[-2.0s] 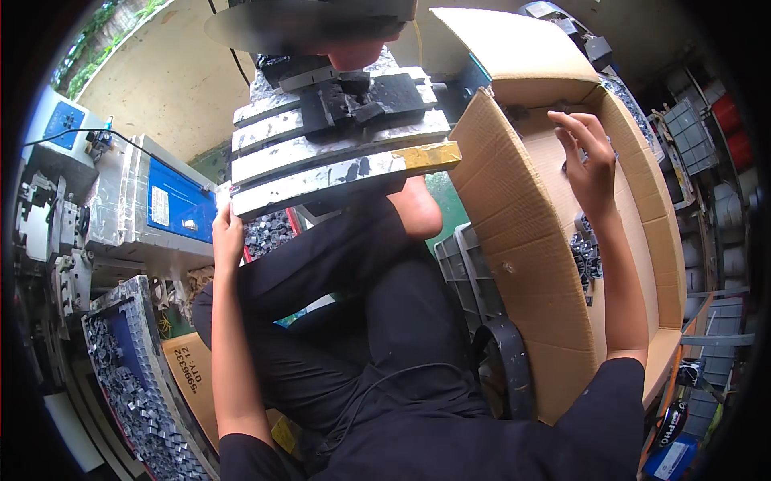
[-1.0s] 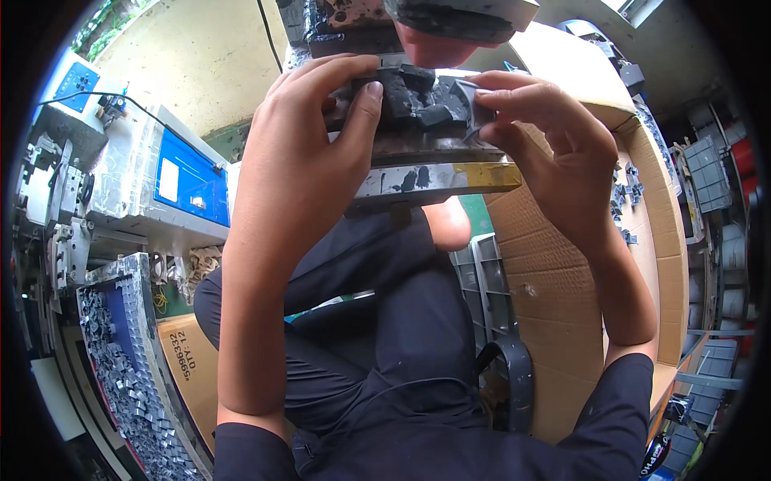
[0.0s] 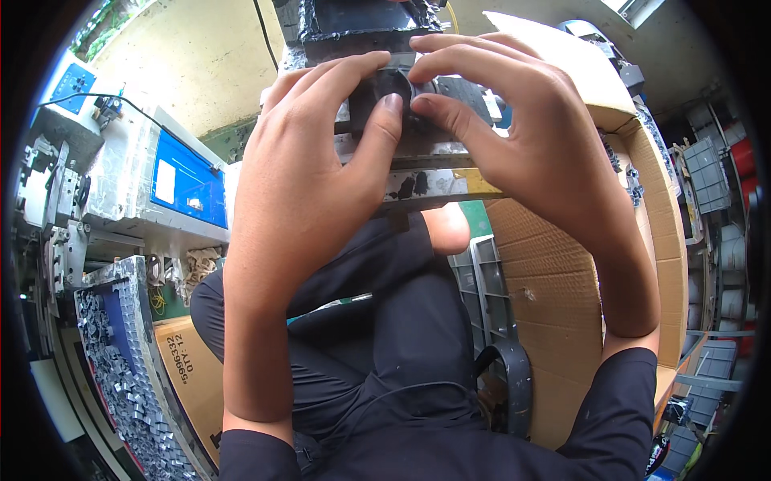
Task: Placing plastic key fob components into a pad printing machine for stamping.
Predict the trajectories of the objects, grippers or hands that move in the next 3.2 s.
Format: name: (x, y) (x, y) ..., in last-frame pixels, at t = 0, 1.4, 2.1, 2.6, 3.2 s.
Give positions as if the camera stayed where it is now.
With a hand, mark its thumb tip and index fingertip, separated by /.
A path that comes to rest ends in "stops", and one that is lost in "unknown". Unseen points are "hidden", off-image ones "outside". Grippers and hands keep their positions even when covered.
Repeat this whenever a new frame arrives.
grey plastic key fob button: (405, 89) (420, 85) stops
left hand: (384, 103)/(374, 61) (395, 113)/(389, 66) (401, 111)/(388, 66) (402, 113)/(377, 66) (399, 112)/(370, 66)
right hand: (432, 103)/(424, 72) (438, 184)/(437, 111) (440, 183)/(438, 112) (441, 189)/(436, 111) (437, 194)/(437, 113)

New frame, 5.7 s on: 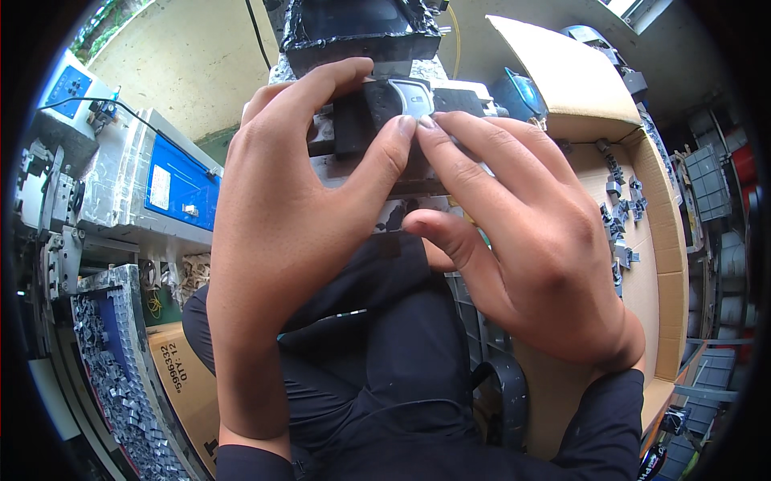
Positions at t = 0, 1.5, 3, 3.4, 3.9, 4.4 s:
grey plastic key fob button: (413, 99) (414, 104) (395, 147) (359, 411) (367, 427) (368, 423)
right hand: (426, 219)/(433, 135) (426, 221)/(432, 134) (438, 183)/(451, 140) (381, 416)/(387, 392) (383, 434)/(389, 403) (386, 432)/(393, 398)

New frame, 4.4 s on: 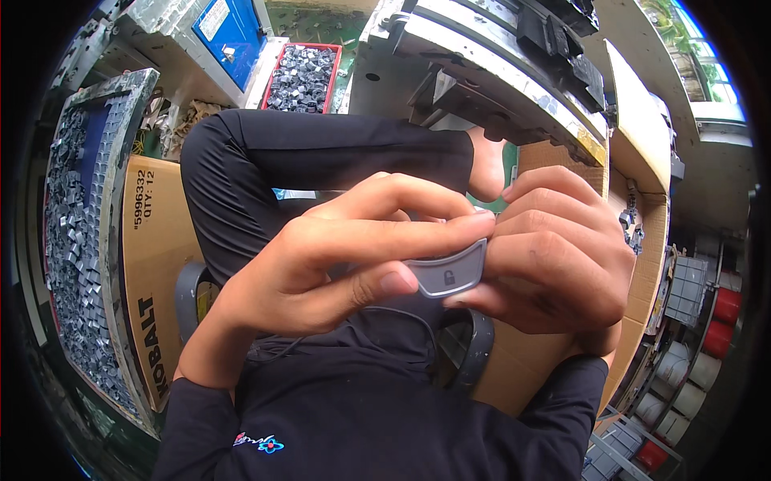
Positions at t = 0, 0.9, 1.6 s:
grey plastic key fob button: (447, 272) (368, 188) (94, 118)
left hand: (425, 307)/(467, 229) (363, 265)/(357, 158) (93, 117)/(90, 115)
right hand: (443, 298)/(483, 250) (457, 269)/(473, 218) (460, 241)/(468, 190)

